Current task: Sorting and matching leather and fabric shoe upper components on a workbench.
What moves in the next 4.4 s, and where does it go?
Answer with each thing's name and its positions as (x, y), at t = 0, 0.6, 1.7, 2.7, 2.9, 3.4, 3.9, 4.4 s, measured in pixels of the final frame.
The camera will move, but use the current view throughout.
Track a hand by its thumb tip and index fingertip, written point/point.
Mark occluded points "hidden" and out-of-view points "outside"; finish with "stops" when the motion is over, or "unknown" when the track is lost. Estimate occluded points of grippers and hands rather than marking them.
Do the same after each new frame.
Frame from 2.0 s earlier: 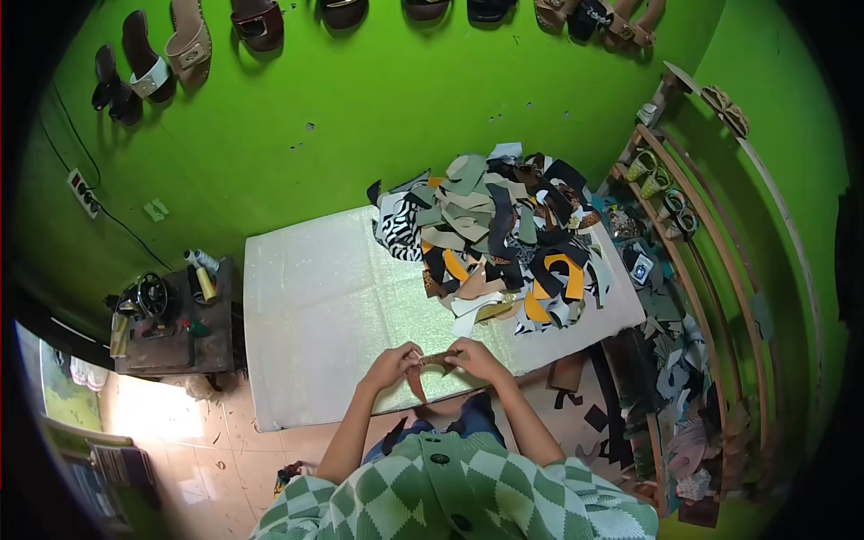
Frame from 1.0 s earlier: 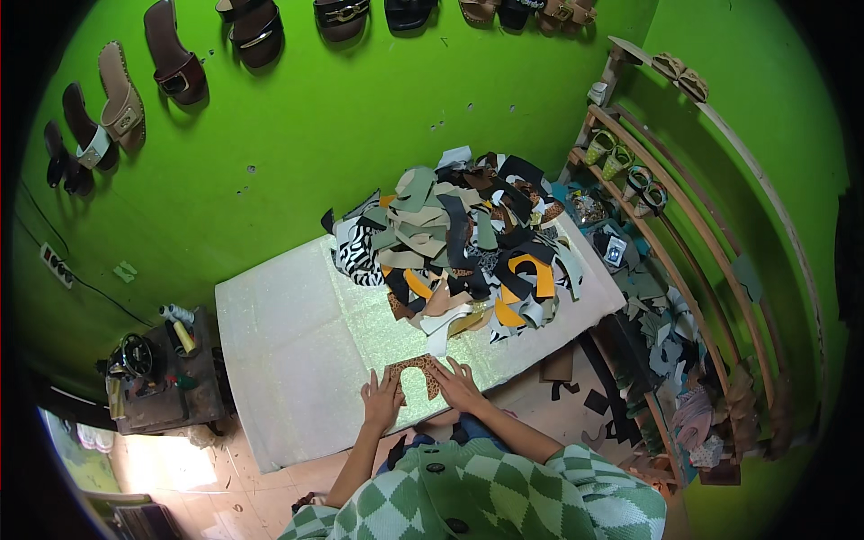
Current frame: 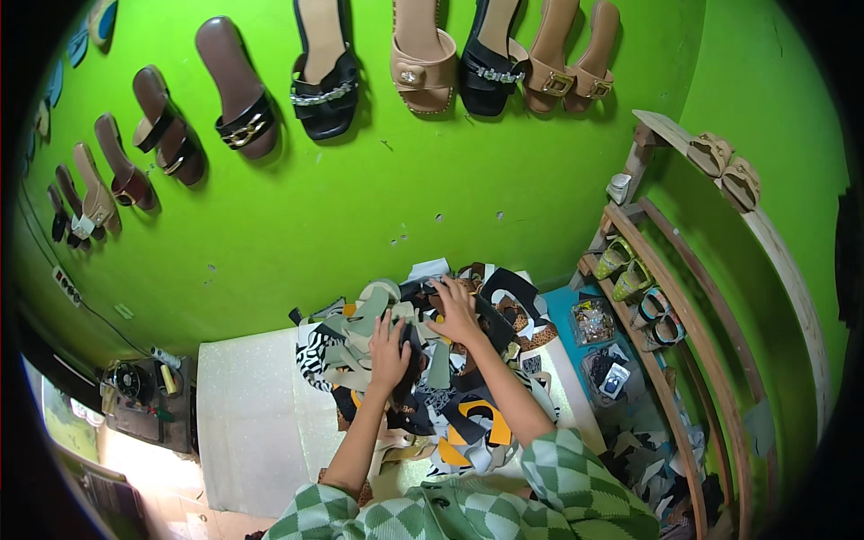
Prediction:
leopard-print U-shaped piece: hidden hidden hidden hidden hidden (465, 288) (474, 326) (425, 384)
left hand: (406, 345)/(402, 319) (415, 321)/(410, 289) (352, 330)/(356, 329) (406, 386)/(383, 364) (393, 381)/(367, 360) (395, 383)/(368, 360) (418, 381)/(416, 364) (418, 373)/(419, 363)
right hand: (430, 322)/(435, 282) (442, 370)/(433, 365) (417, 353)/(414, 324) (468, 408)/(461, 403) (474, 372)/(465, 364) (460, 322)/(459, 303) (488, 329)/(484, 328) (449, 393)/(443, 396)

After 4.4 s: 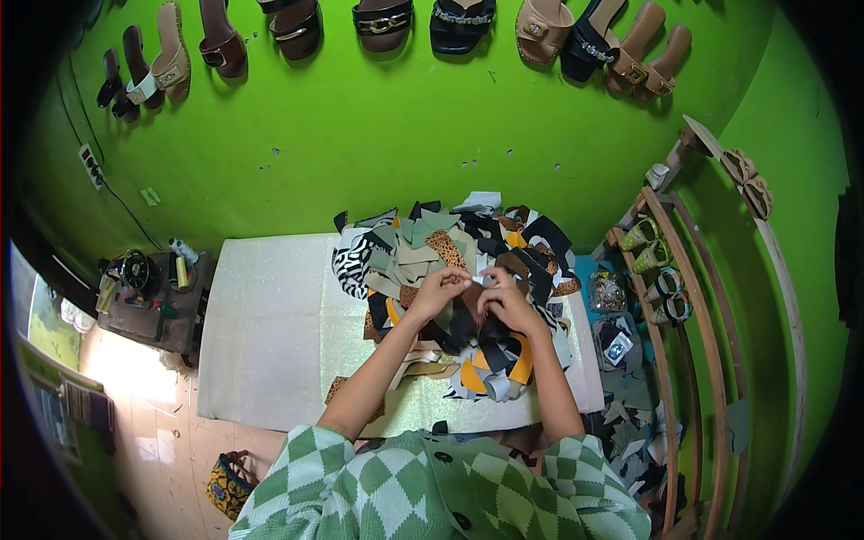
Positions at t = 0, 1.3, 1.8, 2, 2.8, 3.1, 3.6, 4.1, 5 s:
leopard-print U-shaped piece: (337, 389) (337, 389) (350, 375) (351, 375) (351, 376) (349, 377) hidden hidden hidden
leopard-print U-shaped piece: (471, 297) (357, 379) stops
left hand: (468, 285)/(469, 277) (349, 375)/(346, 366) (348, 375)/(342, 365) (349, 375)/(341, 366) (348, 377)/(339, 369) (348, 377)/(338, 369) (352, 392)/(354, 379) (353, 399)/(354, 380) (345, 395)/(342, 376)
right hand: (490, 310)/(486, 311) (378, 381)/(384, 379) (382, 379)/(388, 378) (383, 378)/(390, 377) (381, 379)/(389, 377) (383, 378)/(385, 375) (377, 398)/(370, 382) (372, 396)/(364, 380) (400, 402)/(390, 386)

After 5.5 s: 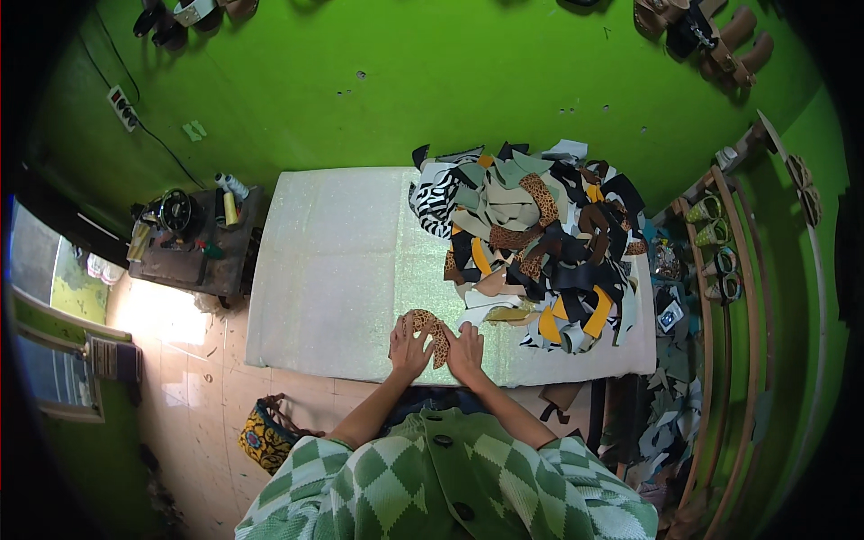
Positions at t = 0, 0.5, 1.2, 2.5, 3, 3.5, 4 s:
leopard-print U-shaped piece: (427, 323) (417, 320) (418, 320) (359, 291) (348, 289) stops
angular leopard-print U-shaped piece: hidden hidden hidden hidden (449, 274) (438, 325) (415, 348)
left hand: (433, 343)/(431, 320) (413, 351)/(408, 327) (409, 343)/(401, 324) (360, 312)/(351, 289) (434, 311)/(425, 289) (432, 320)/(431, 314) (415, 333)/(417, 330)
right hand: (455, 342)/(446, 326) (442, 340)/(431, 322) (437, 347)/(434, 328) (430, 310)/(435, 287) (446, 282)/(448, 264) (462, 313)/(439, 296) (437, 349)/(426, 332)

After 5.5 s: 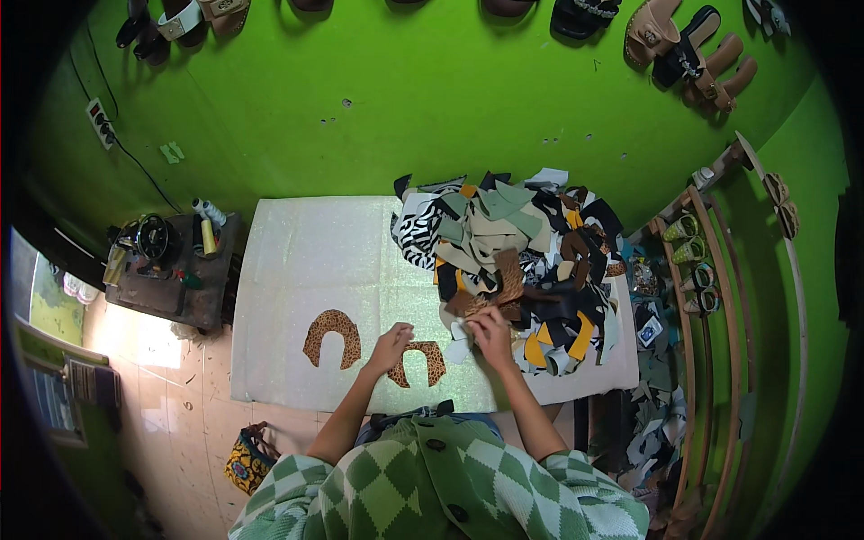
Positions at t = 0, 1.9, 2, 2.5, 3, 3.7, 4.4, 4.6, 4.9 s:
leopard-print piece with brown backing: (509, 277) (543, 261) (553, 255) (491, 263) (413, 248) (378, 265) (386, 258) (388, 257) (369, 258)
small black leather piece: hidden (421, 303) (416, 311) (405, 283) hidden hidden hidden hidden hidden
left hand: (411, 336)/(412, 330) (412, 312)/(406, 281) (427, 306)/(430, 279) (392, 277)/(387, 270) (335, 269)/(336, 254) (349, 290)/(349, 277) (364, 298)/(364, 283) (371, 297)/(368, 282) (371, 296)/(367, 280)
right hand: (474, 326)/(473, 321) (565, 267)/(561, 264) (583, 260)/(574, 254) (519, 262)/(513, 260) (434, 242)/(433, 242) (502, 240)/(512, 221) (602, 246)/(599, 248) (583, 245)/(596, 242) (568, 248)/(557, 258)

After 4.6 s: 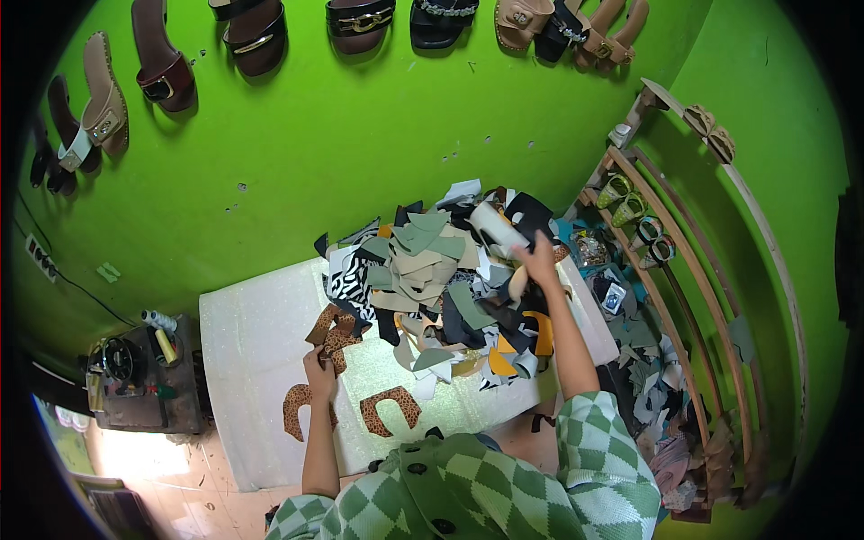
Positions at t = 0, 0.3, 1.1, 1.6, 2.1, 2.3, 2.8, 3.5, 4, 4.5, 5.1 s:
leopard-print piece with brown backing: (325, 324) (307, 336) stops
bunch of beige and sage leather pieces: (424, 273) (424, 273) (424, 273) (417, 277) (462, 292) (464, 316) (490, 339) stops
left hand: (327, 361)/(320, 347) (327, 361)/(318, 347) (296, 387)/(283, 379) (314, 381)/(302, 371) (331, 360)/(321, 348) (347, 352)/(339, 339) (377, 347)/(374, 333) (363, 353)/(359, 338) (380, 343)/(378, 329) (406, 331)/(404, 314) (377, 346)/(369, 331)
right hand: (513, 247)/(525, 238) (497, 256)/(490, 269) (351, 306)/(338, 275) (448, 283)/(432, 263) (516, 284)/(499, 270) (520, 312)/(505, 298) (513, 330)/(502, 306) (486, 277)/(483, 258) (512, 244)/(511, 240) (496, 271)/(495, 254) (432, 260)/(428, 243)

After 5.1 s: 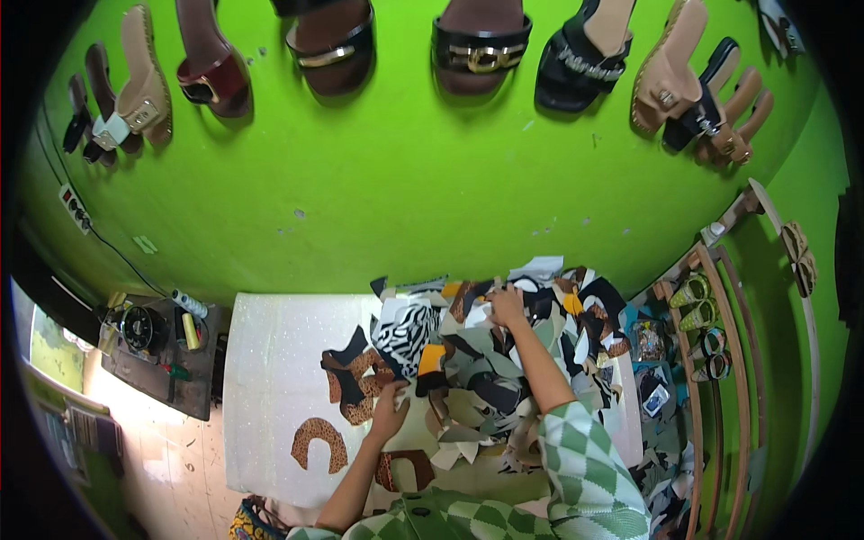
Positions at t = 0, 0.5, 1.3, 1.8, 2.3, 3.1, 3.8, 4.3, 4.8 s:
left hand: (409, 401)/(405, 384) (441, 376)/(443, 360) (403, 376)/(401, 359) (427, 382)/(429, 367) (450, 427)/(455, 413) (401, 433)/(398, 423) (385, 437)/(382, 433) (384, 437)/(379, 436) (384, 439)/(379, 439)
right hand: (489, 320)/(489, 301) (535, 350)/(529, 342) (522, 293)/(528, 288) (592, 277)/(599, 277) (562, 361)/(560, 359) (414, 445)/(413, 427) (415, 432)/(412, 428) (420, 436)/(426, 433) (421, 436)/(429, 434)

